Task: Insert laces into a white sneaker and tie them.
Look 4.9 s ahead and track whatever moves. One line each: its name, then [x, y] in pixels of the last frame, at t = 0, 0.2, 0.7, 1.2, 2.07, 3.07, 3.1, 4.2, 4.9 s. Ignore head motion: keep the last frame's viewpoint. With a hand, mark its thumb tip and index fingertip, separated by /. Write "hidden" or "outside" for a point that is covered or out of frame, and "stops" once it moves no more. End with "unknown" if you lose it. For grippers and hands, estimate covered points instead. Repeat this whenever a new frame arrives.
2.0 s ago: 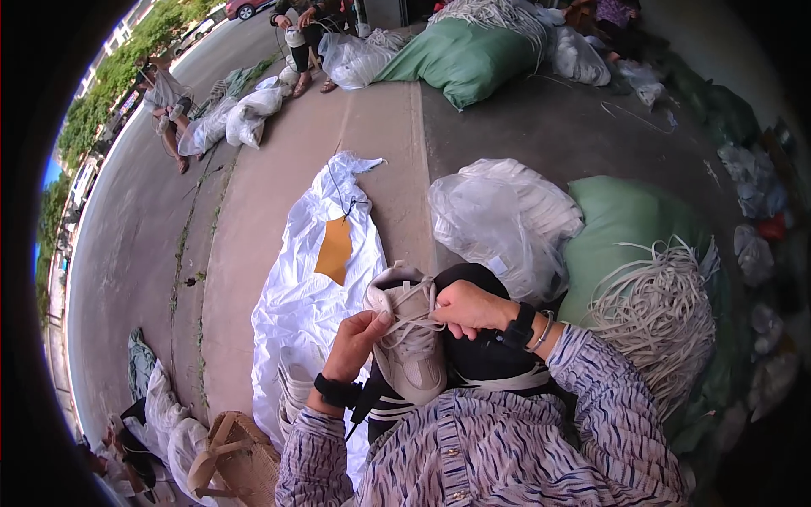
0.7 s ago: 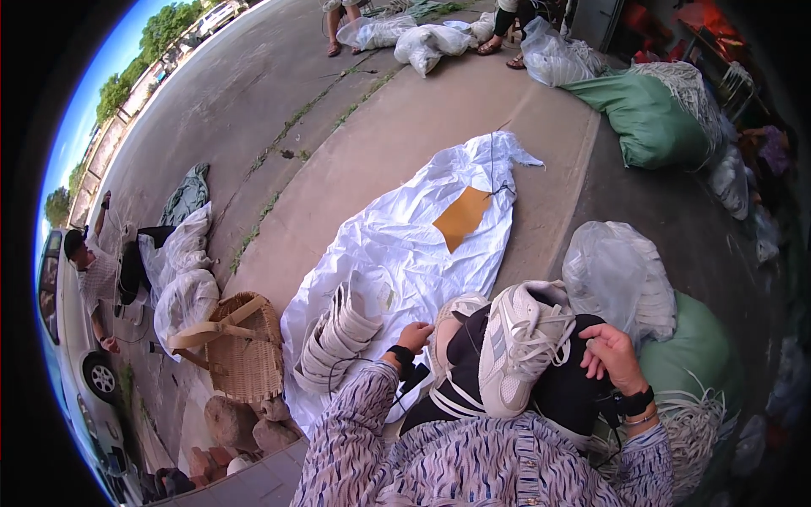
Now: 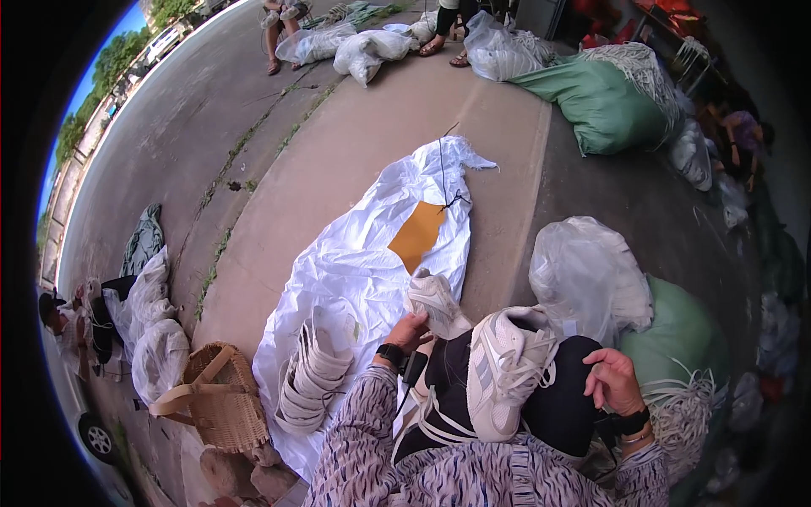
white sneaker: [437, 304] [416, 269] [497, 349] [442, 318] [498, 384] [514, 390] [515, 391] [513, 384] [513, 384]
flat white shoelace: hidden hidden hidden hidden hidden hidden hidden [540, 446] [447, 446]
left hand: [426, 311]/[434, 311] [387, 285]/[403, 270] [445, 337]/[455, 298] [355, 352]/[357, 294] [505, 369]/[499, 311] [511, 384]/[522, 328] [511, 388]/[521, 332] [449, 446]/[450, 429] [343, 392]/[344, 400]
right hand: [598, 365]/[588, 361] [583, 357]/[572, 353] [555, 353]/[545, 334] [527, 365]/[511, 339] [519, 362]/[524, 336] [543, 385]/[550, 351] [543, 385]/[550, 353] unknown

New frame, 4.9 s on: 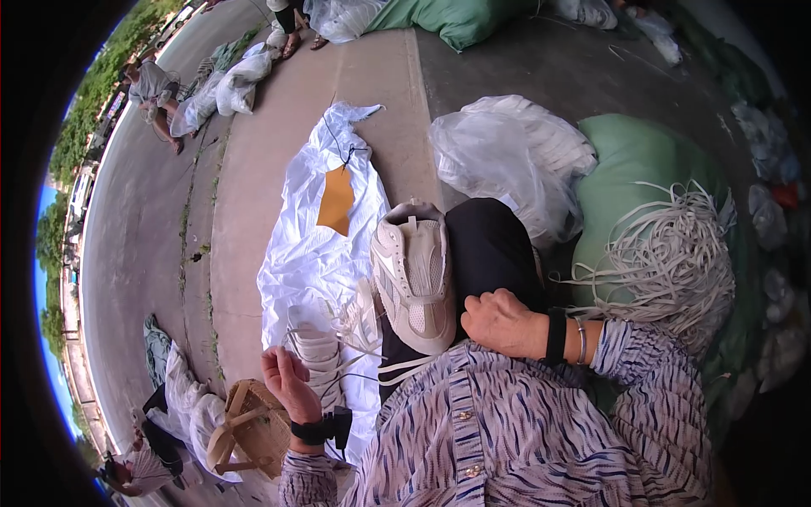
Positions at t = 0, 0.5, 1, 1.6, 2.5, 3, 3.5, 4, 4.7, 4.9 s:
flat white shoelace: [403, 368] [313, 346] [423, 273] [537, 319] [551, 326] [482, 338] [464, 339] [465, 336] [456, 337] [455, 339]
left hand: [280, 349]/[284, 356] [235, 328]/[240, 325] [431, 310]/[441, 307] [405, 368]/[417, 369] [449, 364]/[460, 350] [399, 287]/[397, 280] [405, 283]/[392, 282] [404, 277]/[395, 277] [419, 291]/[400, 281] [418, 292]/[397, 281]
right hand: [476, 322]/[482, 319] [492, 357]/[474, 341] [424, 237]/[411, 261] [688, 204]/[684, 200] [526, 229]/[524, 227] [472, 275]/[464, 274] [432, 260]/[433, 256] [439, 244]/[440, 241] [451, 271]/[451, 267] [450, 289]/[453, 285]

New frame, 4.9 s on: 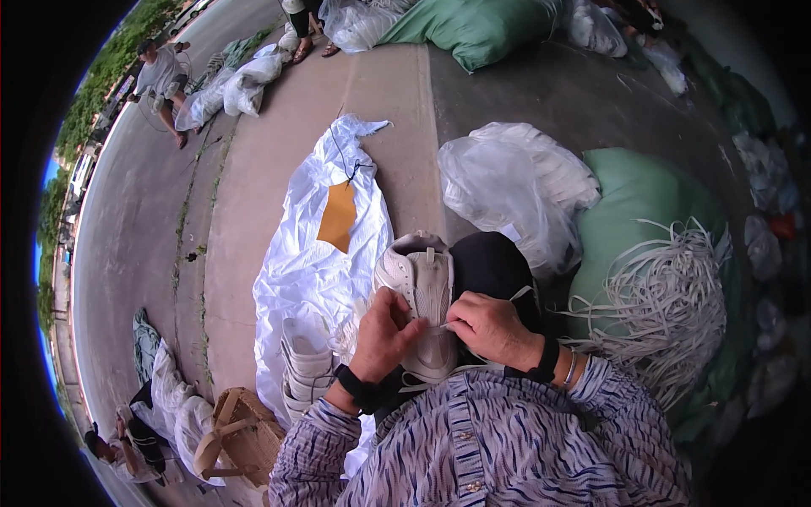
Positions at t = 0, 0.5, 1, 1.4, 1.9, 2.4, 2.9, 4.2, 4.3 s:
flat white shoelace: [456, 371] [441, 375] [441, 377] [441, 378] [434, 380] [434, 326] [428, 340] [536, 314] [532, 330]
left hand: [422, 323]/[401, 311] [422, 320]/[402, 309] [421, 323]/[404, 311] [418, 330]/[405, 314] [409, 341]/[418, 324] [388, 328]/[385, 326] [239, 290]/[247, 296] [280, 278]/[282, 287] [283, 275]/[285, 284]
right hand: [454, 323]/[457, 319] [449, 316]/[453, 313] [445, 325]/[448, 320] [442, 322]/[444, 316] [440, 322]/[441, 321] [460, 328]/[459, 320] [668, 317]/[652, 328] [786, 298]/[780, 288] [779, 291]/[774, 282]

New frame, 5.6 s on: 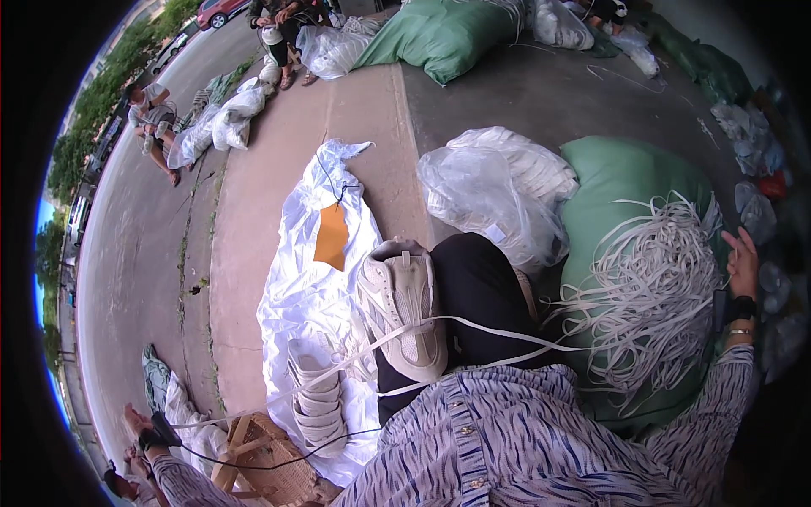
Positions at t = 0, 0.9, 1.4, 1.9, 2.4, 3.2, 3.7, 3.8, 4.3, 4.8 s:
white sneaker: [404, 311] [407, 299] [408, 304] [410, 302] [411, 300] [403, 292] stops
flat white shoelace: [437, 318] [461, 322] [468, 326] [470, 329] [445, 330] [454, 338] [460, 331] [460, 331] [456, 335] [458, 340]
left hand: [121, 399]/[125, 400] [418, 303]/[420, 295] [426, 312]/[418, 317] [434, 310]/[429, 317] [432, 317]/[427, 318] [449, 336]/[434, 316] [449, 330]/[434, 323] [448, 334]/[437, 323] [441, 334]/[433, 327] [417, 303]/[422, 300]
right hand: [737, 239]/[738, 228] [428, 273]/[423, 262] [427, 276]/[430, 271] [423, 267]/[426, 267] [451, 324]/[451, 326] [442, 328]/[444, 328] [442, 319]/[445, 331] [441, 322]/[447, 331] [439, 316]/[443, 325] [440, 319]/[437, 305]

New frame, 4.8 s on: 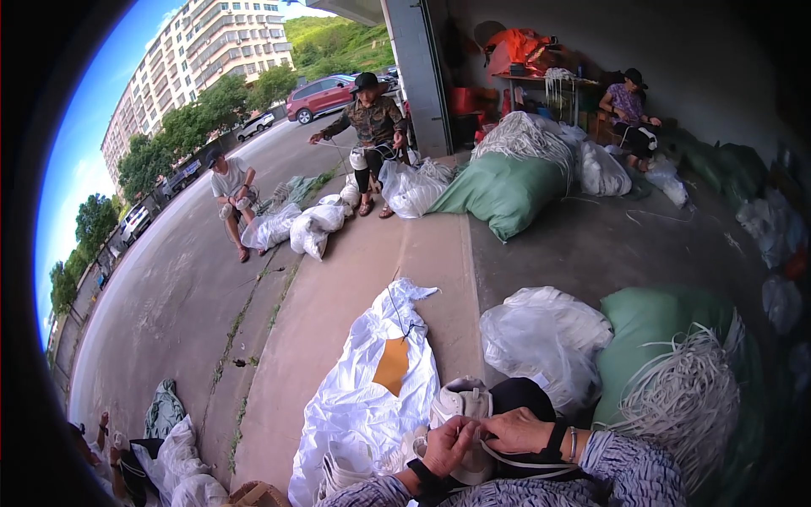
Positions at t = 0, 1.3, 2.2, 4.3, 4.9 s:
flat white shoelace: [501, 458] [515, 462] [506, 443] [529, 413] [525, 412]
left hand: [473, 426]/[477, 425] [487, 437]/[478, 443] [492, 408]/[488, 410] [460, 446]/[457, 453] [464, 446]/[457, 445]
right hand: [488, 442]/[487, 431] [487, 441]/[492, 439] [493, 424]/[492, 429] [469, 434]/[467, 440] [470, 435]/[469, 443]

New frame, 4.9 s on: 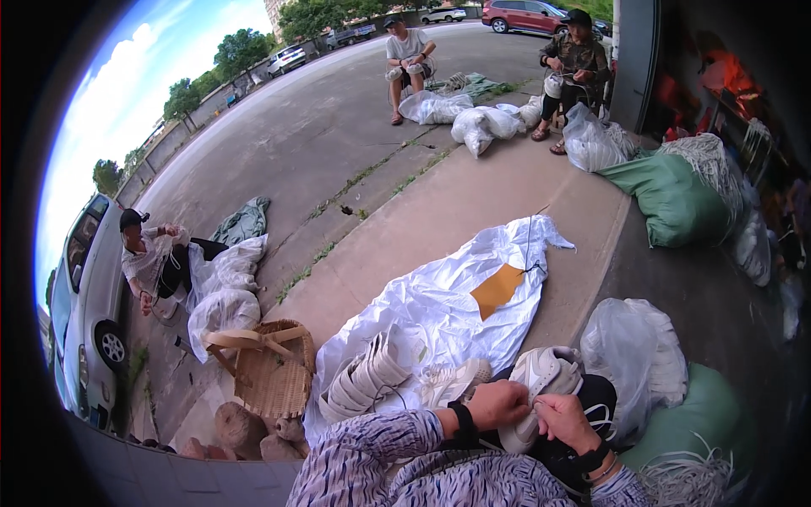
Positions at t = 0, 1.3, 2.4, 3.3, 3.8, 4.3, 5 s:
white sneaker: [539, 390] [562, 370] [562, 370] [550, 393] [547, 394] [559, 393] [559, 393]
flat white shoelace: [596, 418] [582, 414] [583, 416] [569, 404] [689, 404] [710, 395] [552, 408]
left hand: [525, 412]/[519, 406] [562, 415]/[591, 399] [588, 382]/[592, 387] [543, 415]/[557, 366] [536, 426]/[554, 381] [594, 407]/[592, 416] [524, 392]/[524, 386]
right hand: [539, 406]/[531, 412] [609, 364]/[603, 371] [613, 368]/[608, 370] [615, 344]/[600, 347] unknown

